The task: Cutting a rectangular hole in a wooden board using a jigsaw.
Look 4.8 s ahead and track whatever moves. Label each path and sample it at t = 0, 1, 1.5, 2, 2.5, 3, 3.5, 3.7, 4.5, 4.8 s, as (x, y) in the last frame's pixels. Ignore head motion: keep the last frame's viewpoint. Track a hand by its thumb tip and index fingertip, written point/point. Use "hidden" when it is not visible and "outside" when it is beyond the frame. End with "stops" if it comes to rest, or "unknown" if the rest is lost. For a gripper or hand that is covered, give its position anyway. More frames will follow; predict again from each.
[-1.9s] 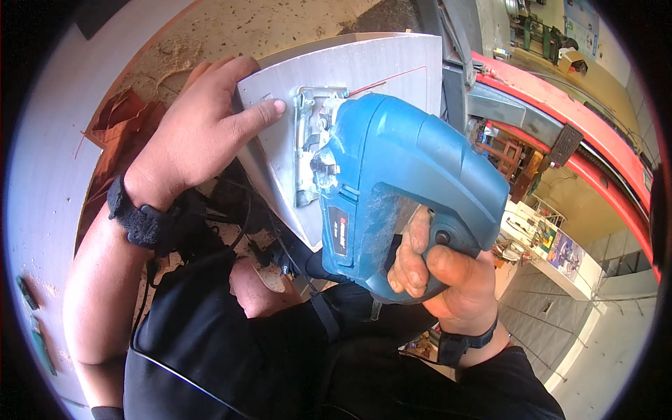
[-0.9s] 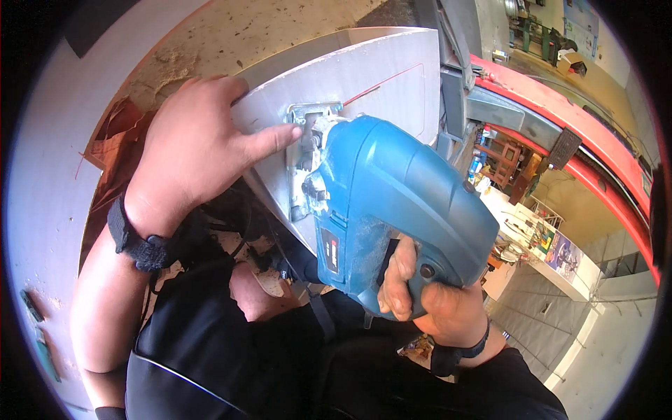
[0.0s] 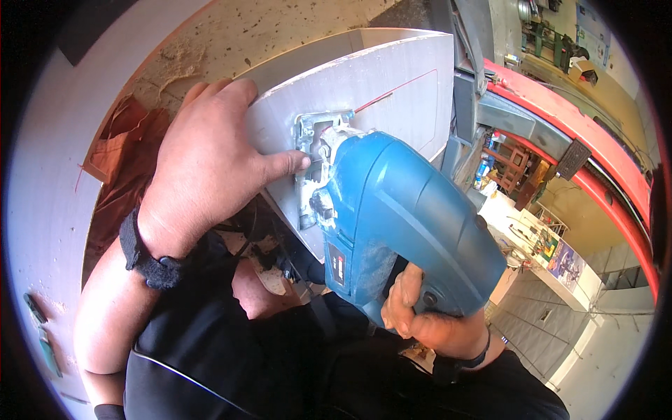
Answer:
blue electric jigsaw: (394, 215) (401, 210) (397, 210) (398, 212) (398, 213) (397, 215) (406, 218) (397, 215) (402, 245) (483, 289)
gray wooden board with red rectangle outline: (352, 132) (355, 130) (352, 129) (355, 128) (353, 130) (355, 131) (359, 132) (355, 132) (419, 170) (479, 245)
left hand: (286, 159)/(250, 104) (287, 150)/(265, 89) (289, 146)/(268, 90) (291, 148)/(269, 94) (293, 149)/(266, 93) (294, 149)/(264, 92) (297, 153)/(266, 93) (293, 150)/(263, 92) (307, 201)/(254, 105) (295, 166)/(250, 87)
right hand: (410, 324)/(413, 285) (423, 310)/(412, 261) (422, 315)/(410, 263) (419, 318)/(407, 267) (422, 317)/(413, 271) (418, 316)/(409, 270) (426, 320)/(415, 270) (413, 310)/(404, 270) (407, 331)/(396, 284) (486, 365)/(481, 314)

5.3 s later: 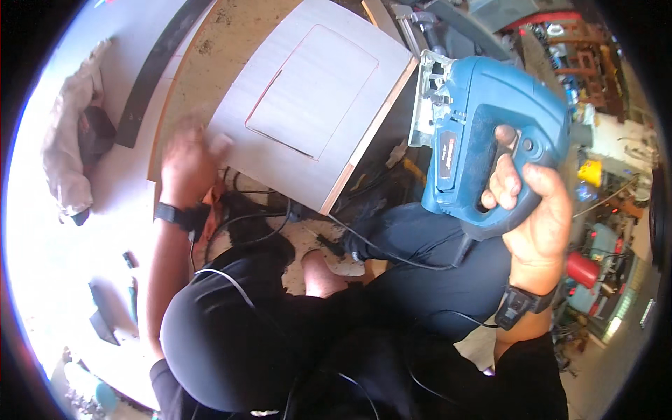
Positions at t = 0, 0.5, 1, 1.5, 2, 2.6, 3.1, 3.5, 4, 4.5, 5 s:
blue electric jigsaw: (485, 139) (519, 157) (541, 162) (549, 179) (546, 179) (537, 173) (466, 174) (433, 158) (419, 151) (422, 148) (423, 139)
gray wooden board with red rectangle outline: (313, 100) (330, 94) (401, 113) (369, 91) (503, 177) (381, 128) (359, 116) (326, 111) (327, 88) (309, 87) (312, 83)
left hand: (249, 158)/(219, 109) (241, 117)/(215, 103) (283, 92)/(275, 107) (266, 128)/(286, 129) (371, 208)/(362, 191) (320, 98)/(318, 51) (295, 107)/(301, 60) (267, 102)/(259, 59) (279, 97)/(274, 54) (283, 94)/(281, 54) (282, 100)/(281, 57)
right hand: (536, 163)/(500, 131) (551, 181)/(507, 148) (561, 170)/(528, 137) (559, 179)/(544, 173) (559, 189)/(535, 160) (549, 193)/(524, 165) (483, 214)/(463, 192) (454, 206)/(438, 182) (433, 186)/(429, 167) (436, 186)/(441, 171) (431, 177)/(438, 163)

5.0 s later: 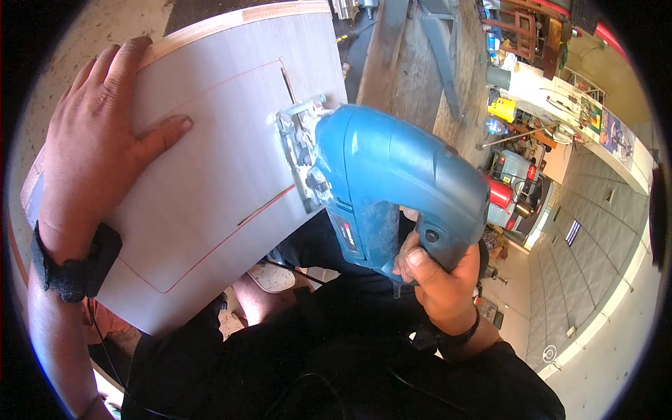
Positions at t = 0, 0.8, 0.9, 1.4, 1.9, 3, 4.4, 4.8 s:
blue electric jigsaw: (388, 181) (391, 176) (395, 175) (414, 214) (393, 207) (387, 199) (387, 188) (386, 188)
gray wooden board with red rectangle outline: (205, 168) (203, 181) (201, 181) (219, 176) (226, 169) (217, 187) (220, 182) (220, 180)
left hand: (147, 122)/(135, 48) (144, 109)/(130, 41) (143, 111)/(127, 44) (138, 109)/(124, 41) (137, 106)/(123, 42) (140, 109)/(130, 39) (141, 116)/(129, 47) (139, 116)/(130, 46)
right hand: (408, 252)/(410, 220) (417, 255)/(404, 199) (422, 259)/(416, 201) (435, 292)/(427, 241) (410, 281)/(406, 246) (407, 264)/(407, 242) (405, 257)/(408, 237) (405, 258)/(408, 239)

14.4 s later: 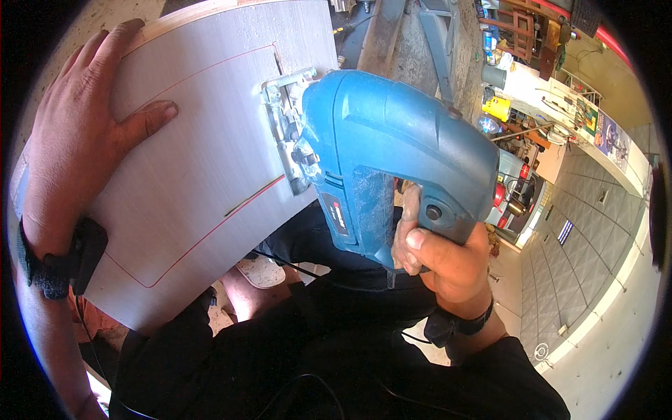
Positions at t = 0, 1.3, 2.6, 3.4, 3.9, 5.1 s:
blue electric jigsaw: (384, 157) (385, 151) (384, 146) (385, 141) (386, 139) (388, 135)
right hand: (410, 234)/(407, 208) (410, 236)/(408, 200) (415, 233)/(410, 193) (418, 228)/(410, 189) (420, 225)/(405, 179) (427, 230)/(408, 170)

